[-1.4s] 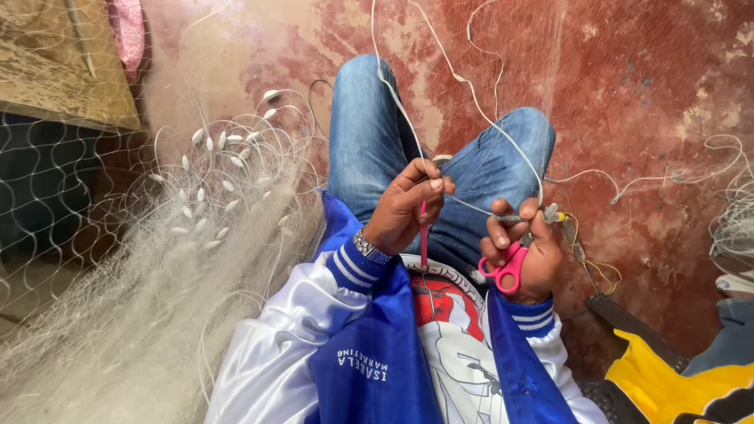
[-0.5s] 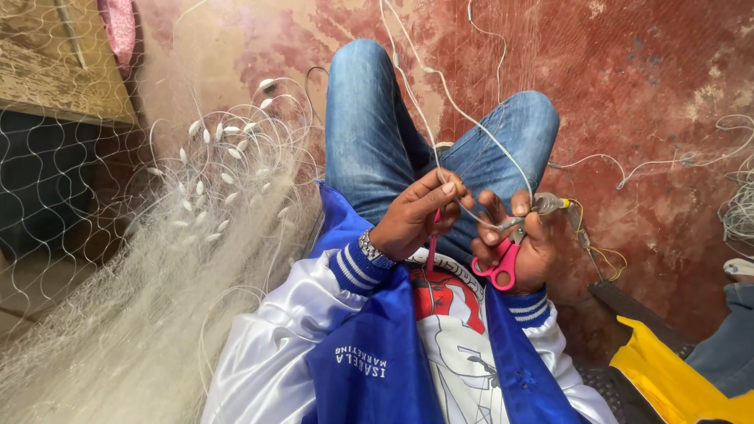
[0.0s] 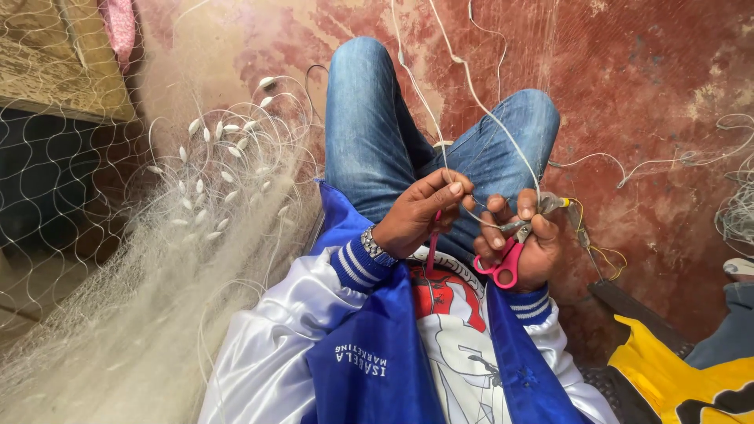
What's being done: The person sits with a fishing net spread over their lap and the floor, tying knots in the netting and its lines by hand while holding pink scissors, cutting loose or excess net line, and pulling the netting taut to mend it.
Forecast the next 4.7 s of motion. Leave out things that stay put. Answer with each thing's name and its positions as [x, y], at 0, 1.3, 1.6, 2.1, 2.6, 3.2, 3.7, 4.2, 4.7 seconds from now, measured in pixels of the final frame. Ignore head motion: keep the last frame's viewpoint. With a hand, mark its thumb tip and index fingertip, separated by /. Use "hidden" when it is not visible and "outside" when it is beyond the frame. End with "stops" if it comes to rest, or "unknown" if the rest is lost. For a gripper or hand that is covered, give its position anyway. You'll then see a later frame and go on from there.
pink-handled scissors: [505, 261] [495, 254] [474, 253] [494, 239] hidden hidden [486, 245] stops
fishing net with weighted white line: [481, 220] [485, 206] [479, 199] [481, 194] [480, 196] [476, 193] [477, 193] [475, 193] [472, 198]
left hand: [460, 186]/[469, 188] [464, 205]/[479, 196] [464, 204]/[483, 193] [459, 202]/[475, 190] [461, 204]/[475, 195] [461, 201]/[472, 192] [451, 188]/[469, 183] [439, 173]/[450, 167] [434, 170]/[443, 164]
right hand: [540, 221]/[529, 220] [517, 206]/[499, 196] [488, 216]/[466, 214] [492, 220]/[486, 208] [480, 203]/[482, 194] [481, 203]/[479, 188] [497, 198]/[471, 186] [517, 202]/[504, 194] [518, 203]/[507, 194]

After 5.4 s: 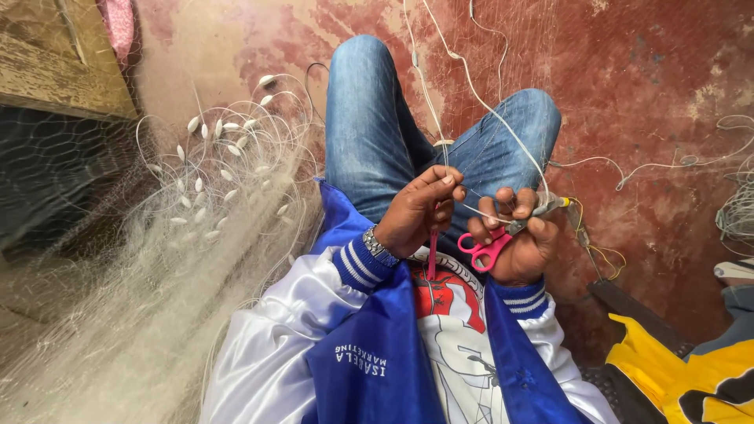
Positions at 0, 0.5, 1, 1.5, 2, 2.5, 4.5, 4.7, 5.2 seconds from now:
pink-handled scissors: [489, 246] [488, 248] [506, 268] [574, 294] [567, 204] outside outside outside outside
pink netting needle: [432, 249] [430, 247] [433, 197] [334, 199] [353, 179] [450, 103] [483, 45] [488, 38] [482, 79]
fishing net with weighted white line: [481, 212] [477, 209] [480, 190] [467, 212] [484, 148] [657, 16] [611, 34] [625, 9] [619, 39]
left hand: [452, 178]/[460, 174] [445, 174]/[453, 170] [426, 117]/[431, 108] [270, 121]/[281, 124] [305, 89]/[308, 92] [467, 12]/[461, 17] outside outside outside/[511, 2]
right hand: [533, 223]/[524, 218] [524, 216]/[515, 210] [557, 238]/[545, 232] [620, 271]/[615, 263] [601, 170]/[594, 163] outside outside outside outside

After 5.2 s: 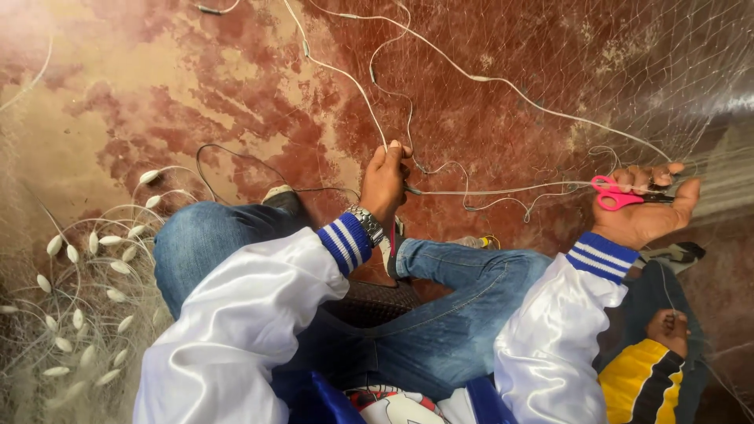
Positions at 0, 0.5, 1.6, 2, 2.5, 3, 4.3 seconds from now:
fishing net with weighted white line: [512, 190] [511, 194] [519, 186] [522, 179] [521, 182] [520, 181] [522, 144]
left hand: [394, 141]/[409, 155] [399, 138]/[415, 158] [406, 144]/[418, 160] [406, 146]/[424, 158] [408, 145]/[422, 162] [409, 146]/[423, 161] [412, 153]/[429, 160]
right hand: [695, 180]/[678, 167] [696, 181]/[679, 166] [698, 178]/[679, 160] [697, 178]/[675, 161] [699, 177]/[677, 160] [701, 178]/[677, 159] [679, 162]/[663, 150]

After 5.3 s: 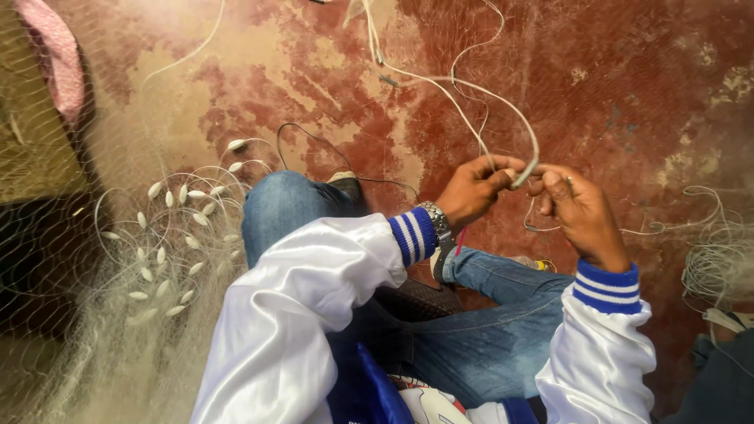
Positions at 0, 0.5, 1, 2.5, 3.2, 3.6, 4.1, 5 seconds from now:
pink-handled scissors: [642, 223] [606, 220] [700, 224] [713, 230] [712, 229] [713, 229] [714, 228] [675, 226]
pink netting needle: [459, 240] [483, 205] [476, 201] [454, 231] [462, 225] stops
fishing net with weighted white line: [522, 177] [570, 167] [598, 158] [601, 181] [617, 161] [621, 161] [620, 157] [615, 126]
left hand: [513, 171]/[520, 168] [523, 129]/[511, 129] [485, 114]/[495, 129] [474, 155]/[478, 163] [481, 159]/[481, 157] [480, 157]/[482, 156] [480, 159]/[481, 153] [497, 161]/[488, 145]
right hand: [551, 175]/[531, 170] [667, 171]/[644, 187] outside outside outside outside outside outside

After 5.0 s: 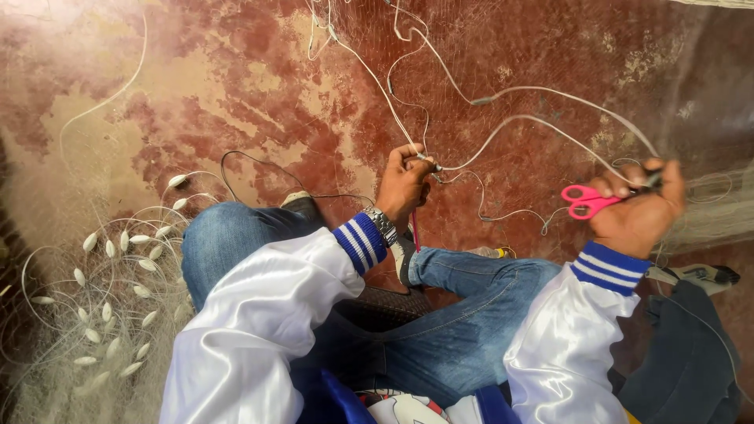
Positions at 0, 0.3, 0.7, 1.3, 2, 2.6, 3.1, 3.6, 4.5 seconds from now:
pink-handled scissors: [595, 200] [561, 195] [541, 195] [494, 222] [539, 208] [620, 198] [618, 199] [603, 201] [515, 221]
pink netting needle: [415, 227] [420, 228] [422, 228] [419, 232] [405, 160] [408, 208] [413, 223] [411, 209] [423, 208]
fishing net with weighted white line: [528, 118] [508, 110] [487, 119] [459, 167] [479, 134] [525, 151] [528, 166] [524, 139] [467, 189]
left hand: [431, 163]/[421, 149] [445, 165]/[439, 161] [448, 158]/[443, 166] [449, 158]/[446, 172] [407, 86]/[397, 78] [399, 129]/[409, 141] [400, 140]/[410, 156] [392, 123]/[403, 138] [421, 130]/[437, 127]
right hand: [674, 163]/[657, 167] [616, 148]/[596, 140] [582, 148]/[559, 137] [471, 174]/[456, 164] [624, 195]/[611, 182] [724, 183]/[707, 176] [722, 182]/[703, 174] [701, 173]/[681, 168] [560, 187]/[536, 183]

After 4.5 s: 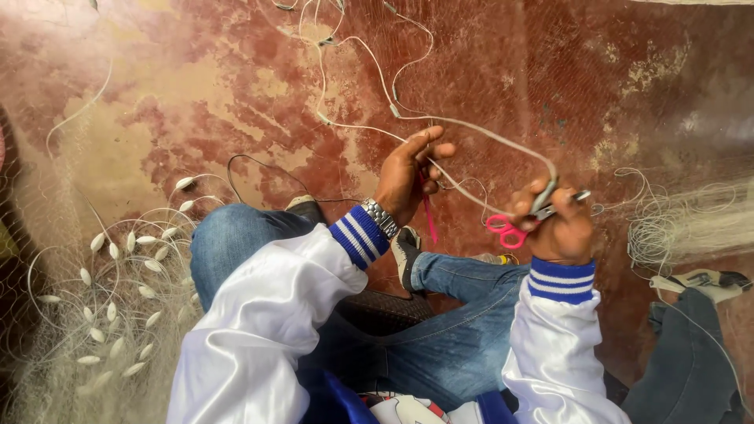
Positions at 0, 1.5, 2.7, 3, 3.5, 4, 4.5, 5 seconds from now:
pink-handled scissors: [518, 226] [562, 204] [503, 194] stops
pink netting needle: [428, 212] [422, 228] [419, 233] [416, 235] hidden hidden hidden hidden
fishing net with weighted white line: [471, 194] [515, 174] [469, 172] stops
left hand: [427, 136]/[442, 133] [455, 163]/[445, 156] [465, 173]/[452, 161] stops
right hand: [563, 193]/[539, 189] [614, 157]/[602, 162] [475, 179]/[480, 166] [473, 179]/[477, 170] [472, 181]/[474, 174] stops

